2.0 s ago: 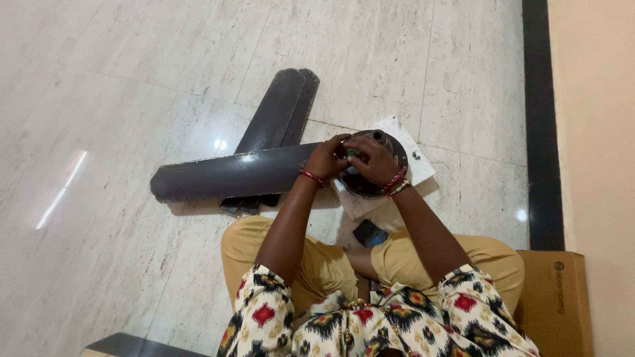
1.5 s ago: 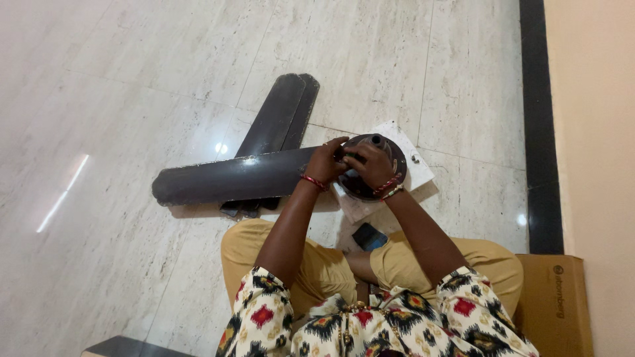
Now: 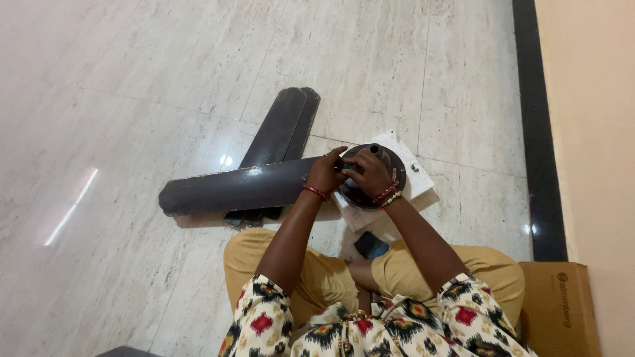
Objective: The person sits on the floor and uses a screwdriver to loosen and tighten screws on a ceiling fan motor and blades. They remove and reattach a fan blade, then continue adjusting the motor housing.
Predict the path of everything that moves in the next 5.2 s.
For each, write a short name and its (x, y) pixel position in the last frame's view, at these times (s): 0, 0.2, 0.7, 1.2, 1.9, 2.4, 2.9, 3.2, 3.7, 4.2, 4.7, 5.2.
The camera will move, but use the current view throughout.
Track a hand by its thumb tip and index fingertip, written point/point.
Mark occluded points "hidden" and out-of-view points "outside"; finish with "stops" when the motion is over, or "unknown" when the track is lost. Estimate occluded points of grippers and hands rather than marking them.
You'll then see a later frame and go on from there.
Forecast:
green-handled screwdriver: (346, 166) (346, 165) (348, 167) (350, 165) (359, 158) (369, 170) (417, 206) (417, 219) (440, 224) (434, 235) (430, 234) (463, 198)
left hand: (346, 172)/(345, 146) (345, 172)/(345, 145) (349, 174)/(342, 141) (346, 171)/(343, 139) (353, 187)/(336, 148) (348, 183)/(346, 175) (364, 266)/(359, 255) (374, 284)/(368, 274) (393, 293)/(388, 284) (383, 272)/(377, 261) (370, 278)/(356, 264) (344, 236)/(333, 234)
right hand: (345, 172)/(347, 160) (344, 171)/(349, 161) (348, 173)/(344, 158) (346, 169)/(349, 160) (360, 153)/(369, 145) (368, 165)/(378, 156) (422, 211)/(422, 199) (424, 221)/(428, 216) (445, 223)/(451, 218) (427, 232)/(434, 224) (429, 228)/(436, 222) (450, 182)/(452, 189)

